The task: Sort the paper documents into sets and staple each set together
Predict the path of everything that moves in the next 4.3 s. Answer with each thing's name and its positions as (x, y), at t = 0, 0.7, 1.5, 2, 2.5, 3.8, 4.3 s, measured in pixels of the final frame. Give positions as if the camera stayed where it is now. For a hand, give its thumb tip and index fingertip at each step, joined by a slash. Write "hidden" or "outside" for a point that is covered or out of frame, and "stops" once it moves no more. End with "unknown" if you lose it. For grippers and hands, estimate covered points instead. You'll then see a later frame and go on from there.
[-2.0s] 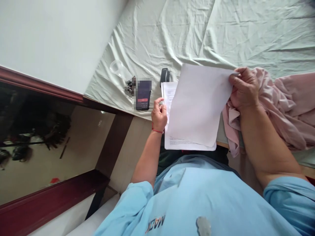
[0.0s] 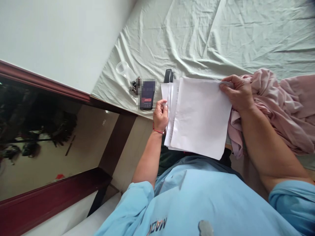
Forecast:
left hand: (168, 105)/(166, 102) (171, 107)/(165, 100) (167, 105)/(163, 98) (170, 103)/(169, 106) (166, 104)/(167, 102) (172, 108)/(176, 108) (178, 110)/(177, 109)
right hand: (220, 86)/(220, 86) (215, 91)/(216, 89) (215, 92)/(217, 91) (225, 85)/(231, 80) (229, 84)/(234, 79) (228, 83)/(228, 85) (228, 83)/(232, 80)

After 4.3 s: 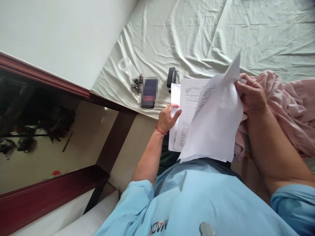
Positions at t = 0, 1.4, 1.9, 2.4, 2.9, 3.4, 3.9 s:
stack of white paper documents: (204, 118) (195, 115) (196, 115) (200, 116) (205, 114) (202, 110) (202, 110)
left hand: (181, 110)/(179, 108) (172, 106)/(170, 109) (177, 107)/(171, 105) (172, 108)/(173, 99) (173, 108)/(177, 104) (175, 107)/(178, 111) (176, 109)/(176, 110)

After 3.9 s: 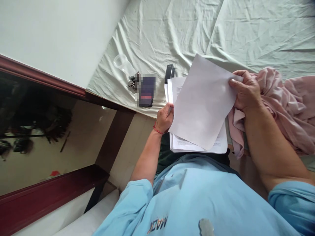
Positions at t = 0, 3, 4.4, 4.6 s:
stack of white paper documents: (201, 108) (201, 114) (199, 117) (198, 120)
right hand: (228, 81)/(234, 75) (254, 67)/(258, 79) (220, 83)/(222, 84) (216, 85)/(218, 86)

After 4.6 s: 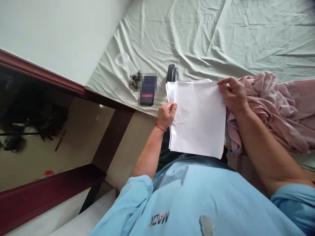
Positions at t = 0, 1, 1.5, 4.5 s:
stack of white paper documents: (198, 119) (198, 117) (195, 114) (200, 110)
left hand: (177, 103)/(172, 111) (177, 105)/(174, 112) (175, 104)/(172, 111) (178, 109)/(175, 103)

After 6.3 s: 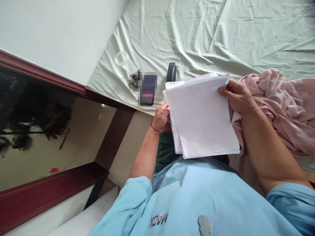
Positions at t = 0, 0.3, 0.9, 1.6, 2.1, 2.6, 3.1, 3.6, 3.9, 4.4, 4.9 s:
stack of white paper documents: (202, 116) (202, 116) (201, 115) (201, 111) (200, 112) (201, 112) (200, 112) (198, 110) (196, 114) stops
left hand: (172, 106)/(178, 105) (172, 106)/(176, 106) (171, 104)/(174, 109) (170, 103)/(172, 111) (170, 102)/(170, 111) (169, 103)/(168, 112) (170, 103)/(168, 114) (171, 103)/(171, 110) (169, 103)/(172, 108) (169, 102)/(172, 110) (171, 102)/(171, 112)
right hand: (219, 91)/(216, 88) (219, 91)/(216, 87) (222, 89)/(218, 86) (222, 87)/(223, 84) (220, 89)/(221, 84) (222, 88)/(222, 84) (220, 88)/(222, 85) (220, 84)/(224, 85) (218, 85)/(222, 88) (217, 87)/(221, 89) (216, 87)/(220, 90)

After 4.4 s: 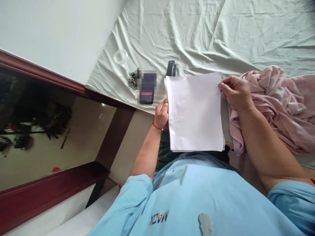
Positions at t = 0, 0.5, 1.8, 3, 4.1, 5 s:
stack of white paper documents: (195, 113) (196, 114) (205, 87) (204, 136) (207, 140) (209, 138)
left hand: (168, 100)/(172, 108) (171, 100)/(170, 110) (163, 81)/(169, 75) (188, 146)/(190, 142) (190, 129)/(192, 127) (193, 111)/(197, 114)
right hand: (217, 85)/(221, 87) (216, 85)/(220, 87) (216, 101)/(215, 95) (214, 142)/(214, 139) (208, 94)/(205, 96) (199, 91)/(201, 96)

